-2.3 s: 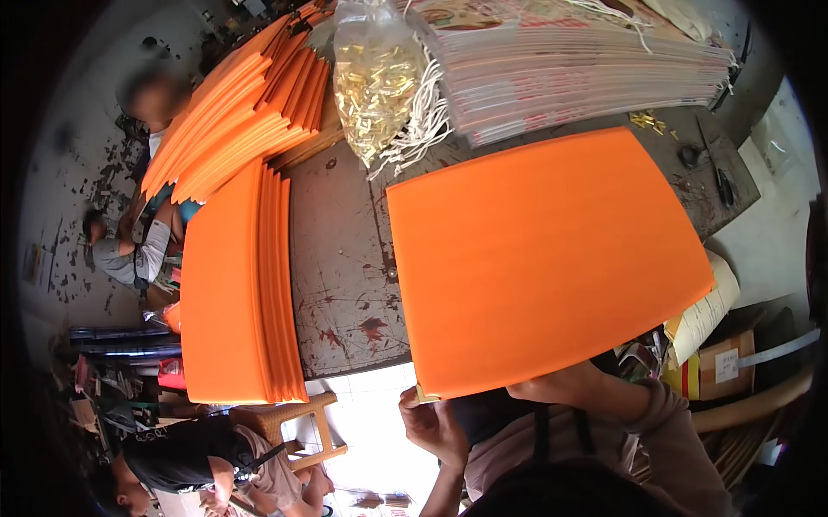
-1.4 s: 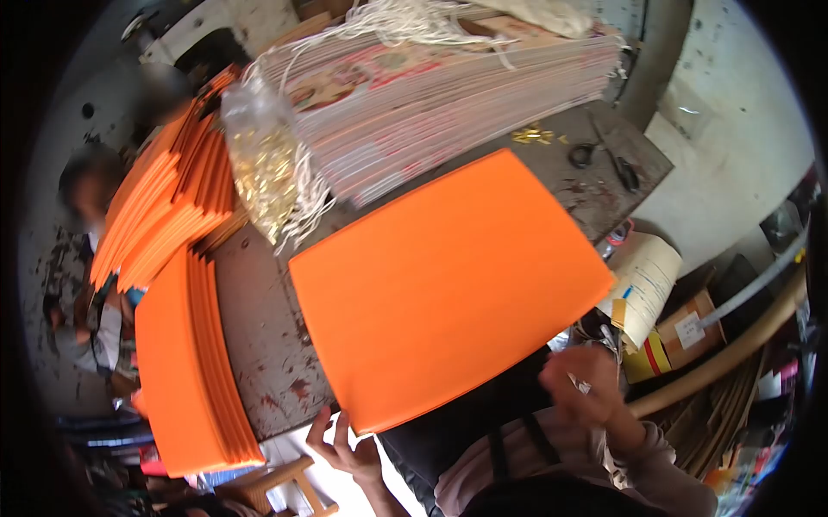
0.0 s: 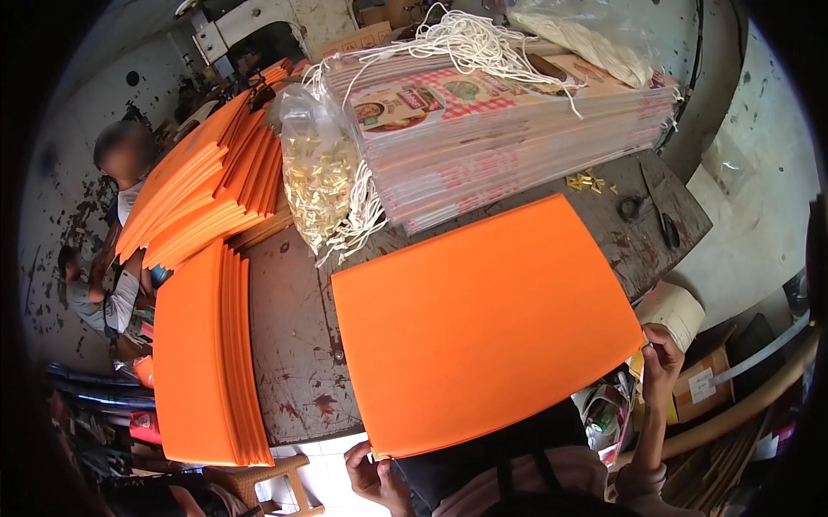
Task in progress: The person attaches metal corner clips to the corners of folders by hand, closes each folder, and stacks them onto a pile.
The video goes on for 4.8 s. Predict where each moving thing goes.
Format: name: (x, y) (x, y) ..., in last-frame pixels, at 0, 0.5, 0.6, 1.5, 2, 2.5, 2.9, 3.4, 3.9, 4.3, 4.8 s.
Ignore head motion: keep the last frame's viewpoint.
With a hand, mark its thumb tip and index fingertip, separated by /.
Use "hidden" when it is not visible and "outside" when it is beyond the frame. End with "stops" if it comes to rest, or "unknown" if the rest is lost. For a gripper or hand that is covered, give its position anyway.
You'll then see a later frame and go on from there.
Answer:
orange folder: (485, 323) (483, 321) (484, 320) (483, 321) (486, 324) (490, 323) (490, 323) (489, 320) (485, 320) (443, 191) (426, 140)
left hand: (381, 463)/(362, 446) (387, 455)/(371, 442) (387, 460)/(370, 443) (380, 459)/(367, 444) (376, 463)/(367, 452) (379, 457)/(367, 448) (374, 460)/(356, 442) (382, 453)/(361, 447) (367, 438)/(351, 426) (211, 234)/(222, 223) (232, 164)/(205, 144)
right hand: (643, 347)/(644, 334) (642, 346)/(643, 337) (642, 346)/(643, 337) (638, 346)/(639, 339) (638, 347)/(638, 339) (640, 348)/(638, 335) (637, 353)/(638, 334) (632, 352)/(636, 334) (626, 346)/(634, 317) (650, 129)/(637, 117) (591, 76)/(603, 41)

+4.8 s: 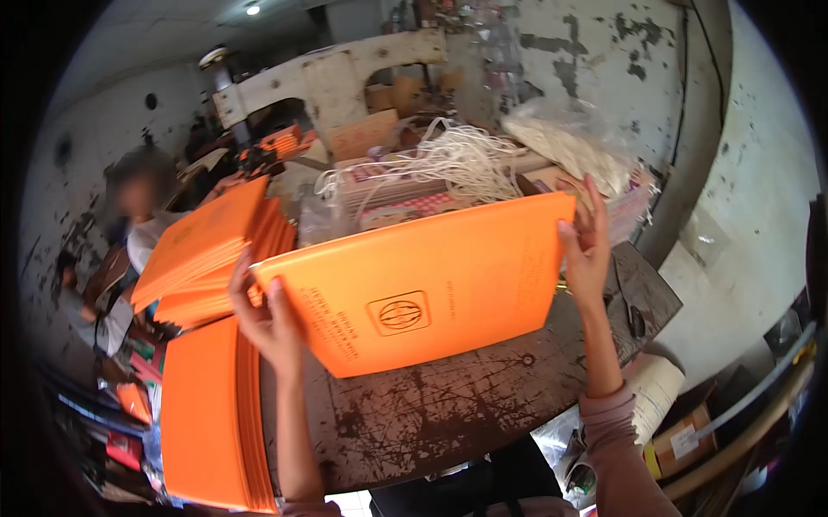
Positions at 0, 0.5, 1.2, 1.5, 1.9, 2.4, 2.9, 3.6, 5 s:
orange folder: (424, 284) (429, 281) (426, 291) (424, 292) (345, 221) (193, 184) (201, 225) stops
orange folder: (201, 416) (201, 416) (201, 416) (201, 416) (201, 416) (201, 416) (201, 416) (195, 417) (433, 311)
left hand: (268, 280)/(244, 257) (267, 277)/(248, 258) (336, 350)/(330, 335) (334, 349)/(333, 333) (271, 442)/(222, 409) (348, 442)/(322, 418) (343, 445)/(324, 427) (243, 493)/(215, 480) (319, 400)/(256, 367)
right hand: (562, 219)/(577, 181) (557, 220)/(573, 182) (533, 315)/(530, 292) (533, 319)/(530, 300) (508, 263)/(493, 247) (224, 163)/(234, 161) (228, 220)/(232, 179) (500, 467)/(487, 462) (567, 351)/(572, 307)

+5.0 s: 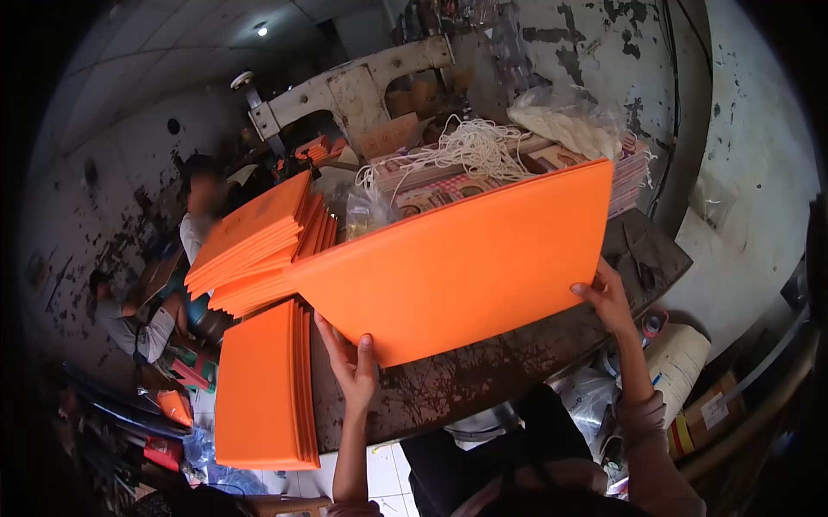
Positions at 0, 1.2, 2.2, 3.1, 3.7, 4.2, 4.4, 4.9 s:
orange folder: (459, 269) (451, 270) (475, 308) (480, 304) (496, 303) stops
gold metal corner clip: hidden hidden (595, 248) (639, 323) (603, 384) (560, 428) (561, 427) (562, 418)
left hand: (365, 339)/(314, 313) (345, 320)/(350, 297) (466, 423)/(459, 382) (514, 483)/(527, 446) (568, 424)/(571, 407) (565, 433)/(548, 421) (562, 434)/(546, 429) (562, 429)/(552, 423)
right hand: (572, 291)/(573, 253) (589, 248)/(577, 249) (600, 250)/(599, 243) (644, 324)/(642, 322) (598, 397)/(602, 389) (573, 426)/(572, 416) (571, 428)/(573, 409) (568, 425)/(564, 405)

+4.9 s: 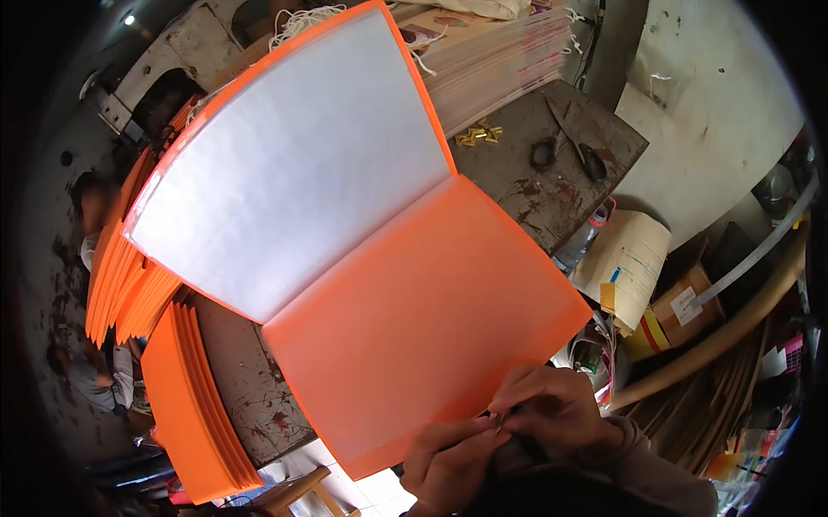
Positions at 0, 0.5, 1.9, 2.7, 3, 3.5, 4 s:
orange folder: (360, 246) (360, 246) (360, 246) (370, 237) (369, 237) (372, 234) (375, 231)
gold metal corner clip: (498, 419) (507, 420) (491, 415) (579, 354) (596, 316) (590, 319) (588, 322)
left hand: (502, 427)/(481, 433) (508, 428)/(491, 431) (497, 415)/(466, 419) (517, 405)/(498, 386) (550, 374)/(545, 333) (540, 344)/(545, 305) (536, 342)/(553, 298)
right hand: (509, 428)/(495, 405) (509, 422)/(503, 417) (506, 421)/(502, 406) (587, 349)/(586, 337) (604, 313)/(605, 306) (592, 321)/(593, 311) (587, 326)/(592, 313)

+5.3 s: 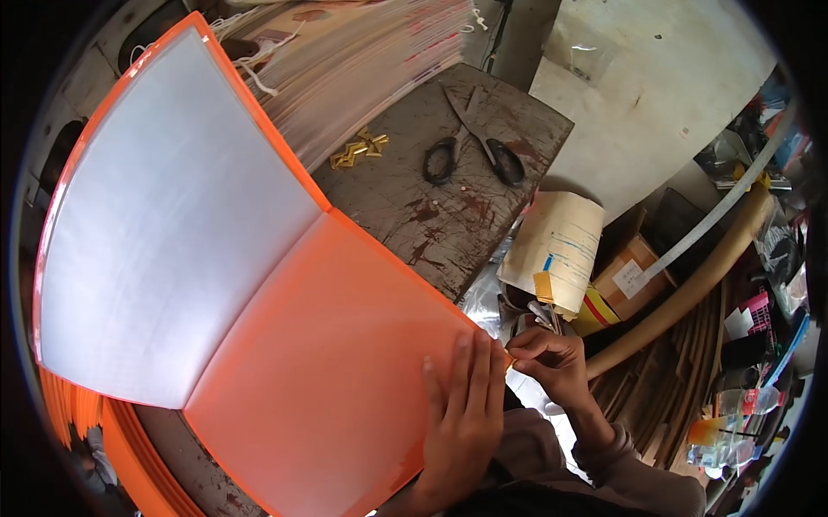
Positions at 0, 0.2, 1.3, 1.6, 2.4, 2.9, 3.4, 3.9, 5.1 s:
gold metal corner clip: hidden hidden hidden hidden hidden hidden hidden (378, 157) outside
left hand: (491, 394)/(490, 348) (487, 395)/(488, 347) (493, 392)/(492, 359) (494, 393)/(491, 361) (497, 396)/(489, 364) (501, 394)/(491, 363) (469, 433)/(463, 397) outside/(451, 508) outside
right hand: (514, 363)/(514, 356) (509, 364)/(511, 359) (513, 358)/(510, 346) (510, 361)/(509, 345) (508, 364)/(511, 355) (507, 364)/(510, 353) (503, 289)/(501, 265) (390, 169)/(389, 164) outside

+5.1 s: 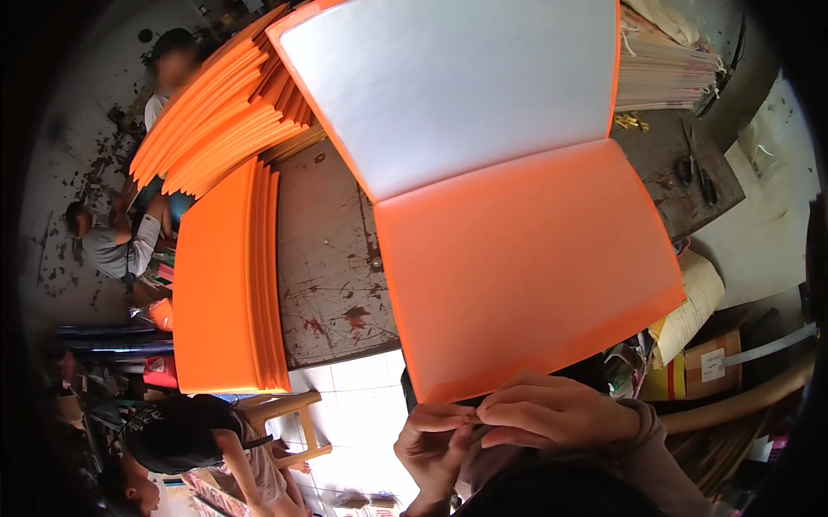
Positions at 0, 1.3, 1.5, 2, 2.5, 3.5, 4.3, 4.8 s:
gold metal corner clip: (474, 419) (426, 409) (427, 409) (428, 410) (428, 411) (425, 408) (422, 404) (422, 415)
left hand: (469, 424)/(454, 422) (425, 412)/(416, 415) (424, 412)/(415, 416) (427, 412)/(416, 416) (428, 411)/(420, 420) (429, 406)/(415, 409) (409, 418)/(406, 399) (421, 418)/(414, 416)
right hand: (492, 446)/(491, 417) (476, 396)/(460, 318) (496, 369)/(465, 317) (481, 361)/(465, 321) (481, 363)/(465, 325) (477, 357)/(467, 319) (477, 364)/(468, 322) (476, 363)/(464, 329)

